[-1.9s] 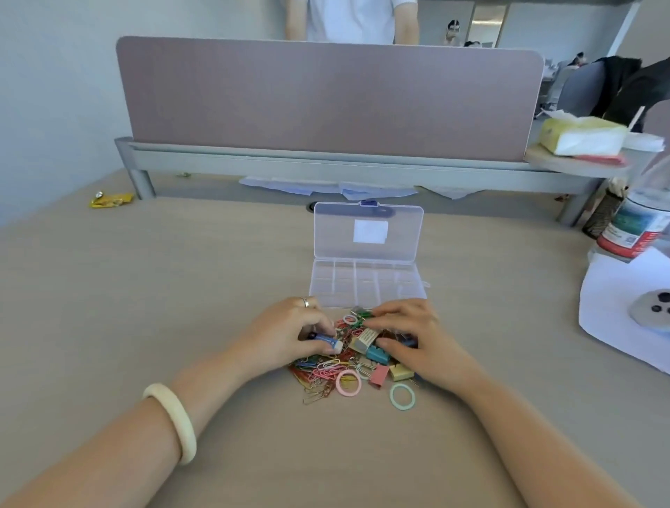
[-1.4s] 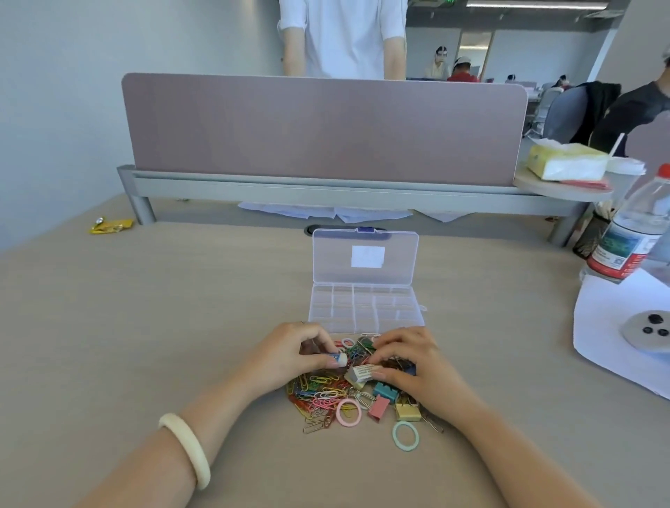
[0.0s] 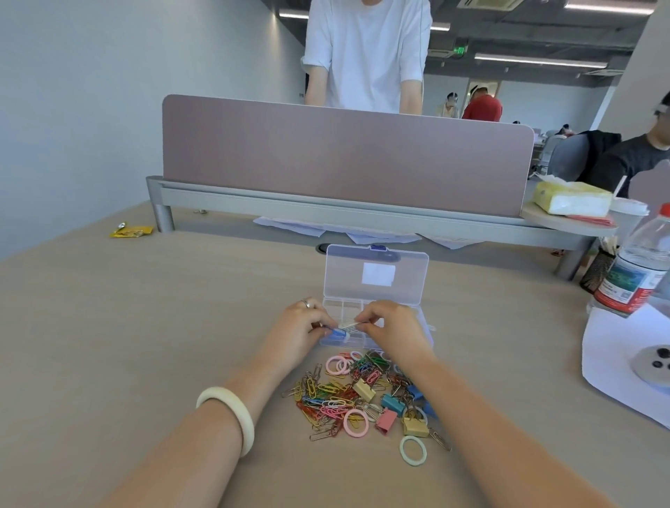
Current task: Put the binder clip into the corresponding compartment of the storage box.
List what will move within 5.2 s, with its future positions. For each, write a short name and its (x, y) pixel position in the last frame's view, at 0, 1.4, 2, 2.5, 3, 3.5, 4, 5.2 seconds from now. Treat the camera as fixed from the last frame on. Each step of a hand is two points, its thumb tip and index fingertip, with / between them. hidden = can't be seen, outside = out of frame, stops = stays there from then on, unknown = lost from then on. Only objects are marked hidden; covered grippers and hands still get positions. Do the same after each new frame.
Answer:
blue binder clip: (416, 392) (419, 388) (431, 344) (414, 321) (418, 335) stops
yellow binder clip: (363, 390) (363, 386) (371, 391) (364, 373) (358, 354) (388, 321) (389, 324) (386, 328)
pink binder clip: hidden hidden (414, 372) (414, 372) (414, 372) (414, 372) (414, 372) (436, 345)
left hand: (329, 327)/(337, 322) (378, 413)/(370, 381) (380, 405)/(366, 386) (380, 390)/(371, 380) (366, 369)/(366, 354) (395, 321)/(392, 317) (395, 324)/(394, 319) (394, 366)/(388, 359)
right hand: (360, 321)/(357, 318) (407, 400)/(402, 383) (427, 352)/(425, 343) (416, 320)/(411, 319) (422, 320)/(411, 324) (449, 325)/(433, 327) (434, 343)/(434, 346) (432, 345)/(430, 342)

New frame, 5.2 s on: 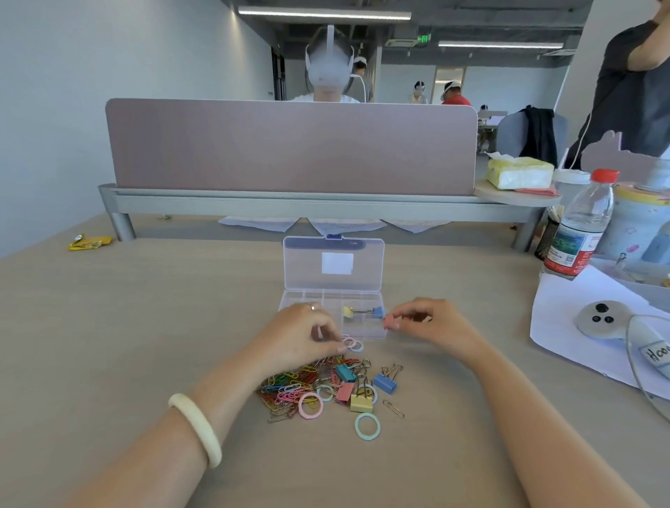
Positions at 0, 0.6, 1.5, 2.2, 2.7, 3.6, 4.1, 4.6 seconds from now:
pink binder clip: (390, 323) (370, 295) (375, 301) stops
teal binder clip: (344, 373) (350, 369) (347, 373) (330, 293) (329, 303) stops
blue binder clip: (384, 383) (384, 383) (384, 383) (384, 383) (381, 385) (389, 291) (364, 297) (369, 306)
left hand: (349, 347)/(344, 341) (373, 371)/(341, 360) (356, 373)/(349, 365) (330, 293)/(333, 289) (328, 294)/(331, 298) (319, 320)/(328, 303) (310, 321)/(318, 307) (318, 333)/(324, 323)
right hand: (386, 323)/(384, 321) (368, 292)/(371, 293) (379, 295)/(371, 302) (395, 359)/(394, 347) (380, 397)/(362, 372) (387, 289)/(385, 290) (360, 297)/(361, 299) (367, 293)/(362, 299)

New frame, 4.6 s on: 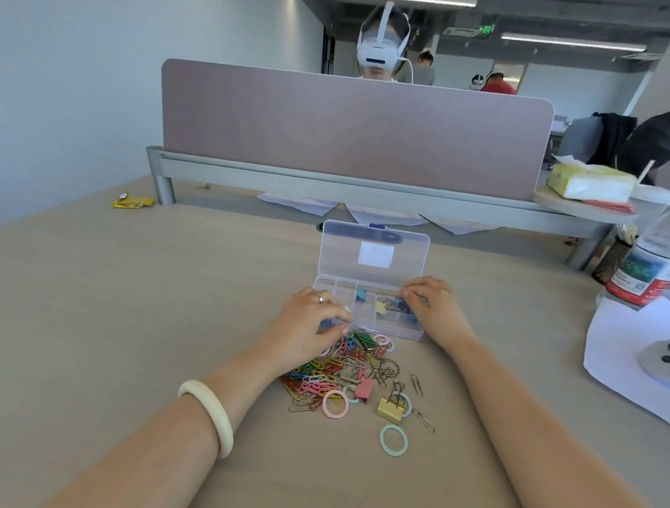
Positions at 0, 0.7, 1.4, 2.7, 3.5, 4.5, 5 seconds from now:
pink binder clip: (364, 389) (375, 354) (381, 279) (371, 293) stops
yellow binder clip: (390, 410) (390, 410) (390, 410) (387, 412) (423, 318) (404, 306) (406, 309)
left hand: (351, 325)/(357, 316) (382, 368)/(379, 354) (387, 276)/(388, 273) (333, 308)/(343, 303) (330, 316)/(338, 307) (331, 313)/(339, 307) (328, 342)/(329, 334)
right hand: (404, 291)/(397, 297) (419, 306)/(411, 303) (428, 318)/(423, 316) (392, 422)/(365, 393) (426, 310)/(420, 302) (404, 307)/(397, 305) (365, 340)/(364, 334)

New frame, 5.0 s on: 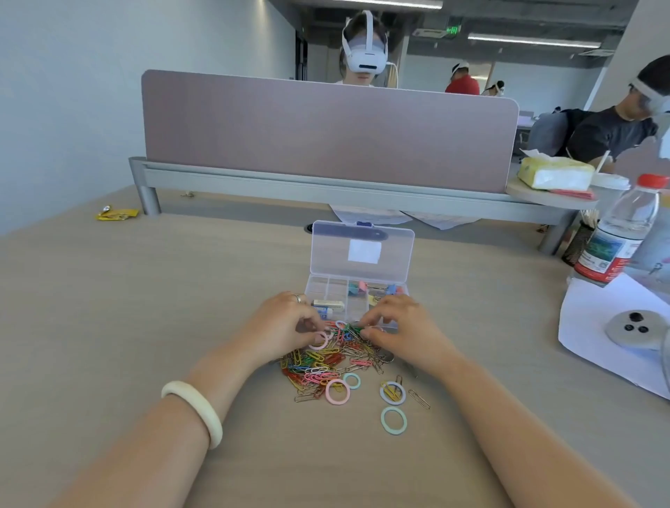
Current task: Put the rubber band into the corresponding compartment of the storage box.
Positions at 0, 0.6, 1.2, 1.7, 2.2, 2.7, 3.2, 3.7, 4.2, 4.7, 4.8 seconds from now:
pale pink rubber band: (318, 339) (326, 328) (351, 336) (345, 330) (347, 335) (351, 338) (357, 334) (348, 326) (359, 336) stops
large pink rubber band: (337, 391) (335, 386) (359, 336) (346, 331) (348, 336) (352, 339) (358, 335) (349, 327) (359, 337) stops
lavender-blue rubber band: (393, 393) (393, 393) (393, 393) (393, 393) (388, 373) (378, 355) (361, 338) (350, 330) (362, 340) stops
mint green rubber band: (394, 420) (394, 420) (394, 420) (394, 420) (394, 420) (394, 420) (394, 420) (377, 401) (371, 344) stops
left hand: (326, 335)/(326, 327) (327, 323)/(324, 320) (356, 333)/(353, 324) (353, 331)/(350, 321) (357, 334)/(355, 327) (360, 339)/(360, 328) (367, 334)/(364, 323) (358, 326)/(354, 317) (367, 344)/(366, 330) stops
right hand: (360, 330)/(359, 325) (329, 396)/(338, 378) (358, 339)/(368, 342) (387, 384)/(382, 366) (374, 371)/(384, 361) (376, 353)/(378, 349) (361, 336)/(360, 339) (375, 412)/(372, 385) (368, 345)/(378, 343) (366, 348)/(374, 345) (366, 345)/(372, 342)

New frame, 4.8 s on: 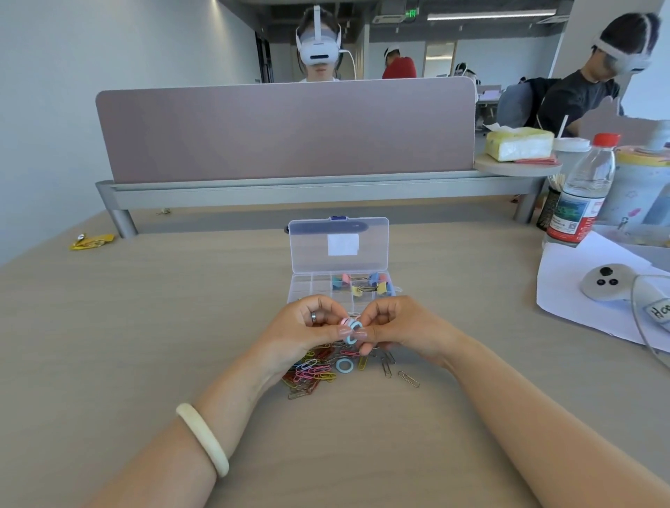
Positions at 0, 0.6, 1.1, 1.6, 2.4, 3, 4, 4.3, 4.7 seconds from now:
pale pink rubber band: (347, 326) (347, 283) (346, 285) (341, 292) stops
large pink rubber band: (348, 327) (347, 285) (346, 286) (340, 291) stops
small pale pink rubber band: hidden (311, 329) (311, 329) (311, 329) (306, 330) (326, 321) (334, 310) (300, 293) (298, 298)
small pink rubber band: (362, 320) (362, 320) (362, 320) (362, 320) (374, 327) (387, 329) (339, 310) (303, 293) (300, 299)
left hand: (354, 331)/(349, 320) (351, 288)/(349, 278) (349, 288)/(347, 277) (333, 275)/(335, 272) (316, 338)/(308, 328) (333, 320)/(323, 322) (349, 314)/(349, 315) (315, 294)/(313, 298) (312, 299)/(310, 308)
right hand: (352, 336)/(357, 331) (379, 318)/(380, 315) (379, 320)/(380, 318) (380, 315)/(382, 313) (372, 331)/(381, 328) (388, 326)/(401, 329) (342, 317)/(345, 290) (340, 308)/(335, 296) (313, 314)/(327, 314)

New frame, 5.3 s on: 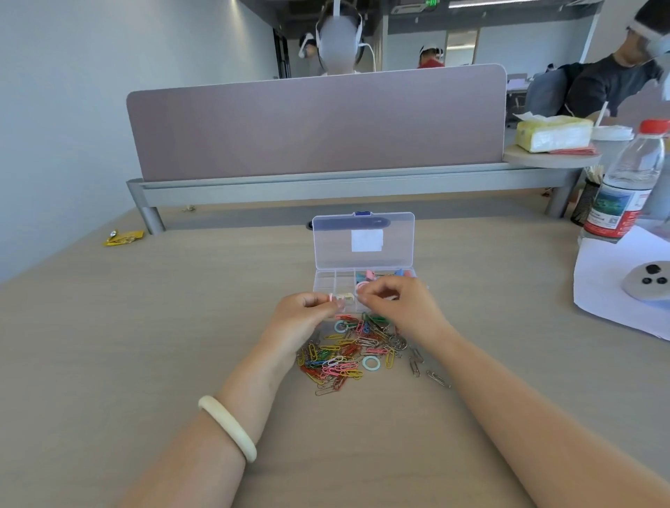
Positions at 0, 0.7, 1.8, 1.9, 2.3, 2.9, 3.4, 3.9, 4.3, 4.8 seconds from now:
small pale pink rubber band: (331, 297) (321, 292) (331, 294) (331, 294) (337, 293) (331, 294) (334, 296) (335, 297) (337, 299) (354, 302)
small pink rubber band: (333, 299) hidden (333, 294) (333, 294) (339, 294) (334, 294) (337, 296) (338, 297) (340, 299) (356, 303)
small pale blue rubber band: (341, 327) (341, 327) (353, 297) (352, 296) (352, 296) (340, 298) (342, 300) (343, 299) (344, 301) (360, 306)
small light blue rubber band: (372, 363) (372, 363) (372, 363) (372, 363) (372, 363) (372, 363) (363, 364) (365, 378) (369, 351) (370, 314)
left hand: (348, 300)/(344, 309) (334, 292)/(333, 299) (345, 297)/(340, 308) (346, 296)/(343, 307) (351, 297)/(351, 301) (345, 296)/(343, 307) (349, 299)/(342, 310) (348, 301)/(345, 309) (352, 304)/(349, 309) (366, 313)/(368, 315)
right hand: (360, 296)/(360, 299) (340, 309)/(339, 284) (358, 291)/(356, 301) (359, 291)/(354, 302) (359, 293)/(356, 302) (399, 316)/(391, 320) (363, 366)/(364, 353) (363, 364)/(360, 350) (365, 350)/(366, 350) (368, 312)/(370, 317)

